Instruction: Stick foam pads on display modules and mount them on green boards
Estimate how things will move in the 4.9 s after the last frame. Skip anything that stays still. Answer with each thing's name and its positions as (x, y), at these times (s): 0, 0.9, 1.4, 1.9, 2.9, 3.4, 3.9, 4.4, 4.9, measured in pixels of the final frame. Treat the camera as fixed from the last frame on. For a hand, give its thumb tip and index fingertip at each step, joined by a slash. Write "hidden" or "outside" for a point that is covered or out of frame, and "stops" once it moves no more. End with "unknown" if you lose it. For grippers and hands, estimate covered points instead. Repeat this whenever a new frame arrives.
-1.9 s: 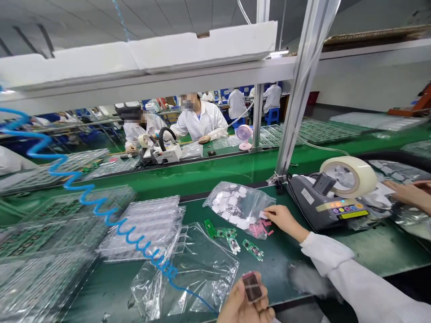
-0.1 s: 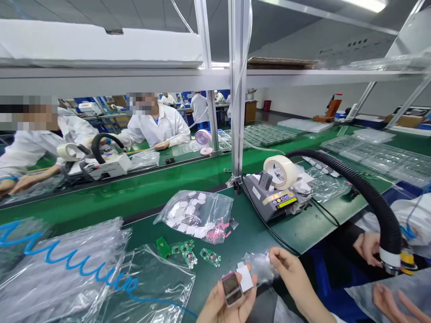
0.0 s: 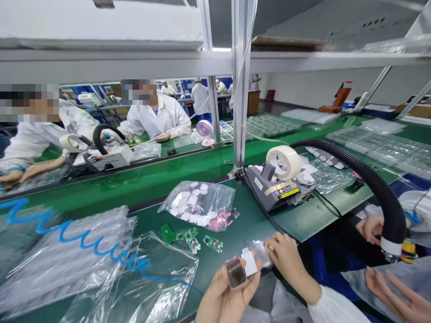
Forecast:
small dark display module: (236, 274) (247, 283) (246, 293) (242, 297) (271, 287) (268, 259) (261, 257) (256, 263) (252, 270)
white foam pad: (249, 263) (268, 236) (247, 296) (247, 300) (269, 296) (265, 258) hidden hidden hidden
left hand: (230, 268)/(242, 264) (235, 271)/(258, 276) (238, 268)/(257, 300) (239, 272)/(255, 300) (258, 270)/(277, 278) (269, 267)/(269, 261) (258, 255)/(260, 256) (253, 260)/(256, 270) (247, 266)/(247, 279)
right hand: (265, 245)/(267, 250) (272, 240)/(263, 226) (255, 298)/(245, 304) (254, 308)/(242, 312) (282, 306)/(258, 279) (288, 219)/(282, 218) (294, 214)/(296, 221) (263, 259)/(268, 271) (242, 277)/(249, 263)

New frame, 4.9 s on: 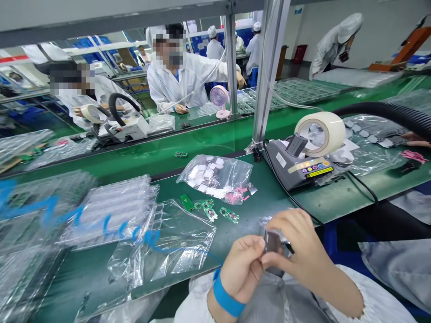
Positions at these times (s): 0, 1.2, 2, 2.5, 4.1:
green circuit board: (229, 215) (239, 266) (243, 284) (245, 243) hidden
left hand: (267, 240)/(266, 252) (250, 281)/(222, 222) (265, 301)/(215, 233) (262, 260)/(235, 202) (172, 132)/(170, 132)
right hand: (262, 249)/(269, 236) (264, 274)/(246, 263) (276, 282)/(257, 277) (266, 247)/(253, 242) unknown

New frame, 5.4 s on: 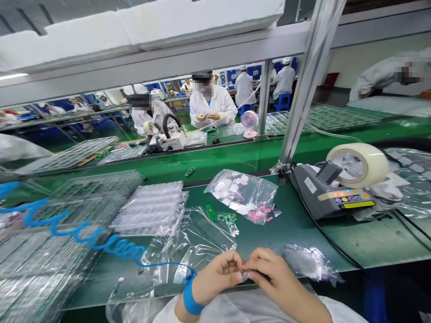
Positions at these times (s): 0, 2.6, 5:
clear plastic display frame: (244, 275) outside (316, 278)
left hand: (245, 278)/(242, 271) outside (312, 282)/(316, 266)

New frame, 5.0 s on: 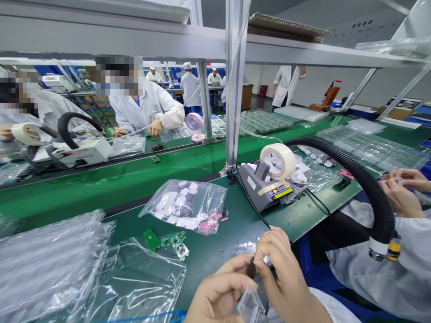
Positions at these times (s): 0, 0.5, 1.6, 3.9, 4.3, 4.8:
clear plastic display frame: (251, 307) (227, 281) (216, 319) outside outside outside
dark glass display panel: (251, 268) (235, 255) (240, 284) (254, 292) (263, 296) hidden
left hand: (245, 319)/(252, 287) (217, 283)/(232, 263) (204, 321)/(230, 299) outside/(257, 316) outside/(262, 307) outside/(266, 308)
right hand: (262, 258)/(259, 268) (270, 272)/(271, 286) (257, 305)/(243, 265) (258, 279)/(258, 287) (264, 277)/(265, 295) (263, 278)/(264, 294)

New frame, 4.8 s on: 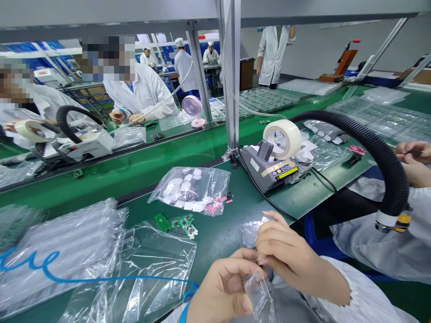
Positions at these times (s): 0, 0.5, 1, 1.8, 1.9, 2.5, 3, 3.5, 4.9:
clear plastic display frame: (259, 294) (262, 292) (266, 302) (259, 297) (257, 292) (213, 272) (227, 280) (227, 261) (221, 251)
dark glass display panel: hidden hidden hidden hidden hidden (231, 254) (240, 258) (260, 235) (222, 249)
left hand: (258, 308)/(266, 279) (254, 298)/(261, 271) (265, 317)/(273, 285) (259, 310)/(268, 281) (257, 302)/(265, 277) (204, 273)/(222, 256) (218, 288)/(235, 266) (217, 269)/(228, 243) (227, 256)/(213, 255)
right hand: (263, 253)/(265, 267) (269, 254)/(267, 267) (270, 259)/(269, 271) (267, 260)/(265, 274) (265, 256)/(263, 270) (253, 222)/(254, 226) (240, 265)/(231, 252) (265, 246)/(261, 232) (228, 262)/(230, 248)

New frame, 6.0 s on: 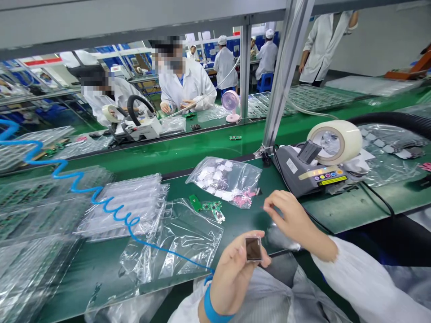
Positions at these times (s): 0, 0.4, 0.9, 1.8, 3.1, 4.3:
clear plastic display frame: (253, 249) (271, 250) (273, 256) (237, 245) (251, 246) (256, 234)
dark glass display panel: (253, 249) (271, 250) (273, 256) (237, 245) (251, 246) (256, 234)
thin pink strip: (259, 196) (263, 211) (270, 244) (235, 235) (247, 235) (252, 224)
left hand: (244, 244)/(263, 234) (266, 244)/(282, 246) (271, 249)/(285, 252) (231, 239)/(243, 234) (243, 244)/(256, 238) (253, 233)/(264, 228)
right hand: (266, 207)/(267, 214) (281, 232)/(276, 245) (269, 240)/(271, 241) (237, 191)/(238, 186) (270, 219)/(260, 211) (289, 233)/(291, 241)

